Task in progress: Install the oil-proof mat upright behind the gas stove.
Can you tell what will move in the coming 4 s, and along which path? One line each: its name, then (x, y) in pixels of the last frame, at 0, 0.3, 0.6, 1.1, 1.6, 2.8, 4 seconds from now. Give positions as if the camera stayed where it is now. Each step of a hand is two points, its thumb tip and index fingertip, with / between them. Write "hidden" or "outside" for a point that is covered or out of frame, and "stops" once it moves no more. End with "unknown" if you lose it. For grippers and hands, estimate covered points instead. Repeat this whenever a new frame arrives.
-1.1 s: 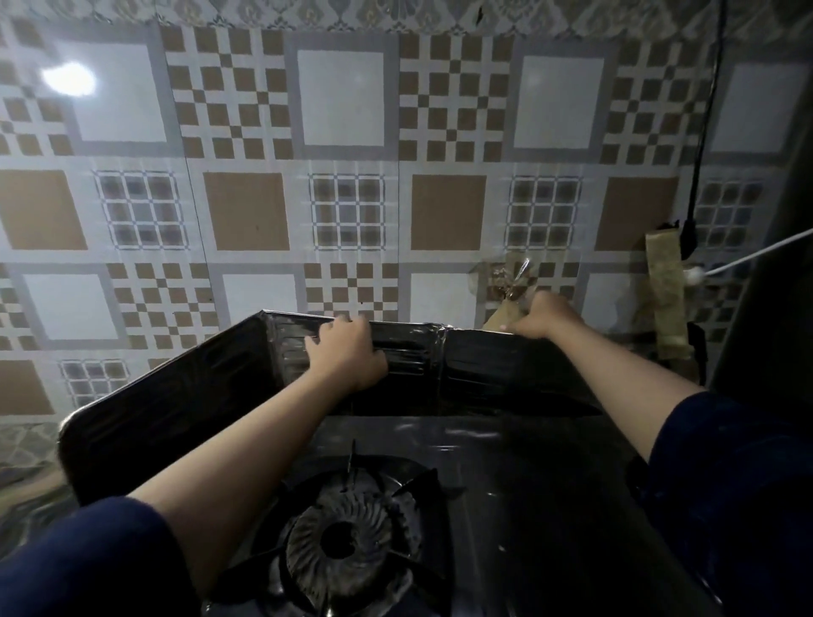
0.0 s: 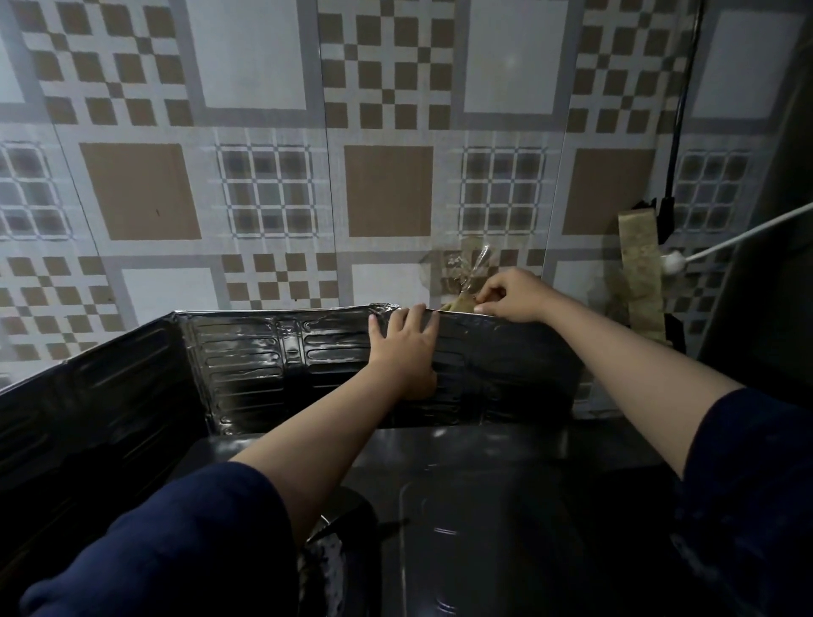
black folding oil-proof splash guard: (340, 363) (340, 365) (341, 364) (309, 382) (304, 394) (286, 377) (279, 384)
left hand: (434, 368)/(435, 303) (436, 377)/(438, 310) (443, 387)/(438, 316) (391, 396)/(374, 317) outside (26, 564)/outside outside
right hand: (475, 308)/(474, 302) (474, 306)/(479, 303) (485, 338)/(487, 313) (427, 334)/(444, 270) (152, 384)/(168, 317) (222, 377)/(214, 305) (193, 377)/(199, 305)

